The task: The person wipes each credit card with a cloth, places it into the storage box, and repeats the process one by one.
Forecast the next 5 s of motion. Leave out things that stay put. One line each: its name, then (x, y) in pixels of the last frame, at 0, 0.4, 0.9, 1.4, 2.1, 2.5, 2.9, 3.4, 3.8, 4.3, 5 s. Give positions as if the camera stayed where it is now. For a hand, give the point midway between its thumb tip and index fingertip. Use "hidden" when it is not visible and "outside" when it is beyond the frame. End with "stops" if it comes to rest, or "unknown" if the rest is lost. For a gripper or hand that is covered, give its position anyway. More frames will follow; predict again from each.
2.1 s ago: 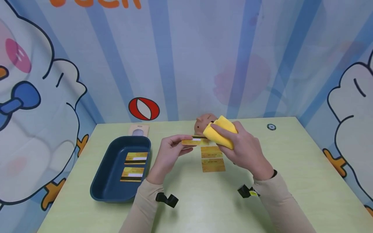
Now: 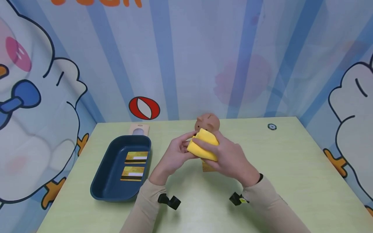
yellow cloth: (203, 145) (203, 144) (206, 142) (212, 138) (218, 135) stops
gold credit card: hidden hidden (200, 141) (197, 139) (192, 136) (192, 138) (182, 140) (151, 137) (132, 144) (128, 155) (129, 167)
left hand: (198, 139) (198, 138) (195, 137) (190, 133) (186, 131) (186, 132) (176, 134) (149, 131) (131, 137) (126, 146) (127, 156)
right hand: (197, 147) (196, 146) (201, 144) (206, 140) (211, 137) stops

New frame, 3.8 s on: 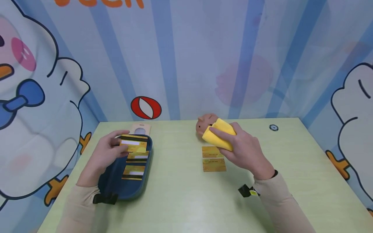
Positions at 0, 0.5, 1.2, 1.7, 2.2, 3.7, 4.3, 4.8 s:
gold credit card: (133, 144) (129, 154) (131, 166) (131, 172) (128, 180) (133, 172) stops
left hand: (133, 136) (128, 145) (129, 155) (129, 160) (128, 168) (132, 157) (142, 146) (183, 145)

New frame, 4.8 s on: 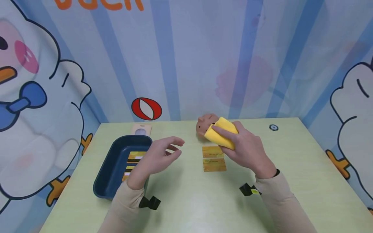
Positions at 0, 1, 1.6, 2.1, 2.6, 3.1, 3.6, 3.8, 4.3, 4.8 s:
yellow cloth: (221, 133) (223, 132) (223, 132) (223, 133) (223, 133) (219, 134) (208, 142) (205, 142) (209, 138) (213, 136)
gold credit card: (214, 165) (214, 165) (214, 166) (214, 167) (217, 168) (209, 149) (206, 145) (205, 144) (202, 140) (199, 138)
left hand: (183, 145) (207, 161) (207, 161) (206, 164) (209, 161) (202, 143) (201, 140) (200, 138) (197, 134) (191, 132)
right hand: (215, 136) (216, 135) (216, 135) (216, 136) (216, 136) (213, 137) (201, 145) (197, 146) (202, 142) (207, 139)

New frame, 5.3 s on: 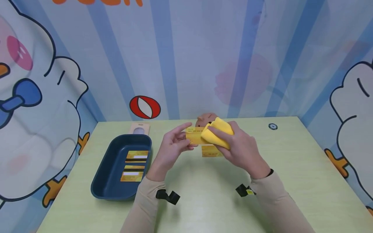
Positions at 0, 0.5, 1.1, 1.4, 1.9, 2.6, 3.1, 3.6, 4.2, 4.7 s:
yellow cloth: (217, 133) (221, 132) (222, 130) (222, 130) (222, 130) (217, 133) (205, 140) (205, 139) (213, 135) (220, 132)
left hand: (190, 129) (188, 130) (190, 134) (191, 134) (193, 134) (194, 133) (199, 136) (199, 135) (194, 132) (190, 130)
right hand: (209, 136) (213, 135) (214, 133) (214, 133) (214, 133) (209, 136) (197, 144) (197, 143) (206, 138) (212, 135)

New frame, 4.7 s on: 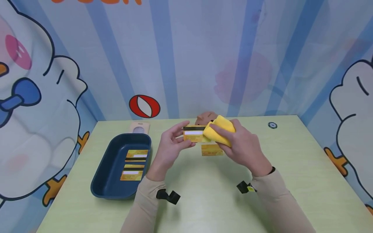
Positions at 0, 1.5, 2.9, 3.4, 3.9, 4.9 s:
gold credit card: (196, 134) (151, 145) (124, 182) (125, 188) stops
left hand: (190, 129) (149, 140) (124, 168) (127, 175) (129, 173) (179, 148)

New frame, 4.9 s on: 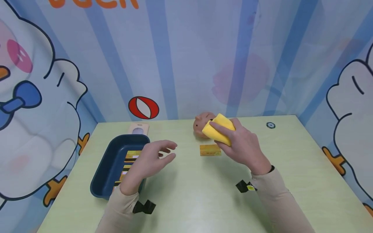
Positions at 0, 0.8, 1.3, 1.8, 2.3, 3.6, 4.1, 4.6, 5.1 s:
yellow cloth: (219, 129) (221, 129) (221, 129) (221, 129) (221, 129) (220, 130) (217, 132) (211, 135) (208, 137)
gold credit card: (210, 150) (210, 150) (211, 150) (209, 154) (210, 155) (207, 150) (204, 141) (203, 141) hidden
left hand: (177, 148) (201, 148) (203, 147) (203, 150) (203, 152) (202, 147) (199, 137) stops
right hand: (212, 133) (213, 131) (214, 131) (213, 131) (214, 131) (213, 132) (210, 134) (205, 137) (202, 139)

